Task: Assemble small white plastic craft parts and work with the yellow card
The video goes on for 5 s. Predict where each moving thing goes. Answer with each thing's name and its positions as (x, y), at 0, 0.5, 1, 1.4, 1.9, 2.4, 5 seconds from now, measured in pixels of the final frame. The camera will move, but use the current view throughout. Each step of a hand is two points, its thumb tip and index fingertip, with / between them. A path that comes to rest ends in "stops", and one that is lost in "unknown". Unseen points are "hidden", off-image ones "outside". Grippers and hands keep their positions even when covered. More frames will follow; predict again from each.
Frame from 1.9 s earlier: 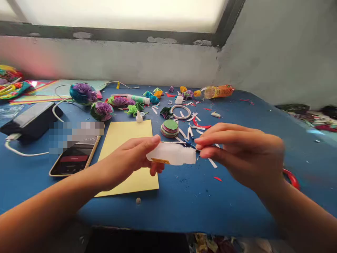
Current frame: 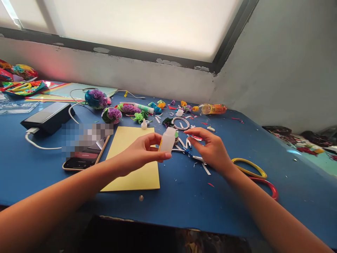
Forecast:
small translucent glue bottle with yellow label: (167, 142) (166, 142) (163, 145) (172, 131) (168, 208) (172, 223) (142, 174)
large scissors with red and yellow handles: (236, 172) (236, 172) (229, 169) (232, 169) (292, 204) outside hidden
left hand: (174, 155)/(171, 142) (173, 156)/(169, 143) (164, 151)/(168, 148) (164, 128)/(184, 137) unknown
right hand: (187, 137)/(184, 134) (198, 140)/(190, 134) (241, 176)/(236, 165) (247, 177)/(237, 168) (286, 221)/(292, 203) outside unknown

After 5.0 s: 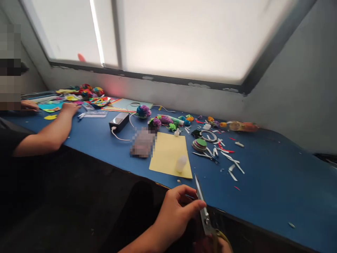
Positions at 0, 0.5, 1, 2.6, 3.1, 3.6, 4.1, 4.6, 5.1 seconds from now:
large scissors with red and yellow handles: hidden (215, 232) (299, 197) (287, 192) stops
blue and silver drawing compass: (212, 157) (212, 157) (212, 157) (222, 168) (241, 144) (205, 138) (199, 146) (196, 147) (201, 143)
left hand: (208, 202)/(202, 199) (195, 186)/(195, 194) (152, 196)/(149, 193) (177, 166)/(175, 162) (177, 167)/(177, 162) (179, 167)/(177, 162) stops

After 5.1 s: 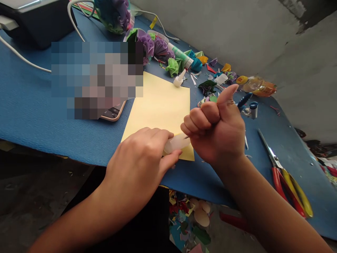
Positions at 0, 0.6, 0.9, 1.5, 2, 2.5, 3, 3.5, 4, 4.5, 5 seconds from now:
blue and silver drawing compass: (241, 105) (249, 107) (252, 113) (250, 111) (232, 114) (241, 107) (247, 108) (246, 109) (246, 113) (246, 117) (265, 106)
left hand: (176, 149)/(170, 138) (173, 150)/(171, 141) (174, 152)/(171, 142) (174, 151)/(172, 142) (174, 152)/(171, 147) (172, 151)/(173, 141) stops
right hand: (237, 69)/(219, 124) (252, 62)/(225, 123) (245, 70)/(226, 126) (250, 68)/(227, 125) (238, 88)/(228, 137) (232, 74)/(223, 124) (254, 71)/(225, 127) (254, 68)/(228, 125) unknown

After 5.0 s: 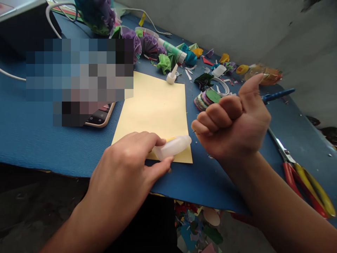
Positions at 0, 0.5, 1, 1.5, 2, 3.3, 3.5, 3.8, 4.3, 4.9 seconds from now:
small translucent glue bottle with yellow label: (173, 147) (170, 148) (169, 148) (170, 149) (172, 147) (168, 152) (168, 152) (169, 151) stops
blue and silver drawing compass: (266, 99) (254, 108) (246, 110) (238, 109) (247, 101) hidden (231, 127) (235, 108) (260, 100) (250, 106)
left hand: (167, 158)/(165, 145) (167, 157)/(165, 147) (169, 158)/(166, 145) (169, 156)/(164, 147) (167, 157)/(165, 146) (169, 158)/(163, 150) (168, 157)/(163, 151) (168, 157)/(161, 153) (166, 158)/(164, 151) (167, 156)/(164, 149)

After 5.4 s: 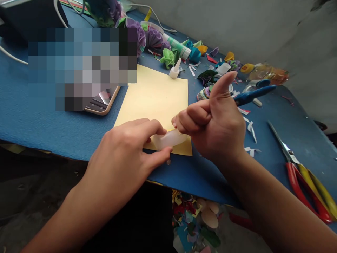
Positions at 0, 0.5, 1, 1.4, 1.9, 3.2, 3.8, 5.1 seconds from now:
blue and silver drawing compass: (241, 99) (238, 96) (239, 96) (279, 98) (263, 99) (238, 98) (249, 96) (253, 100)
left hand: (166, 148)/(163, 141) (165, 146)/(163, 138) (163, 144)/(166, 134) stops
right hand: (253, 41)/(216, 119) (246, 59)/(218, 119) (254, 51)/(226, 116) (307, 25)/(241, 118) (261, 41)/(232, 120) (211, 70)/(213, 122) (256, 42)/(225, 118) (230, 65)/(226, 121)

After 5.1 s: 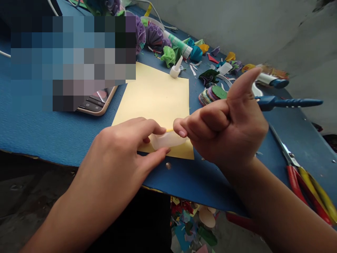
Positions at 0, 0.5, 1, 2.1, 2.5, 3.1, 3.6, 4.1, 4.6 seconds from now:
blue and silver drawing compass: (266, 103) (266, 106) (251, 102) (266, 103) (259, 100) (258, 98) (268, 103) stops

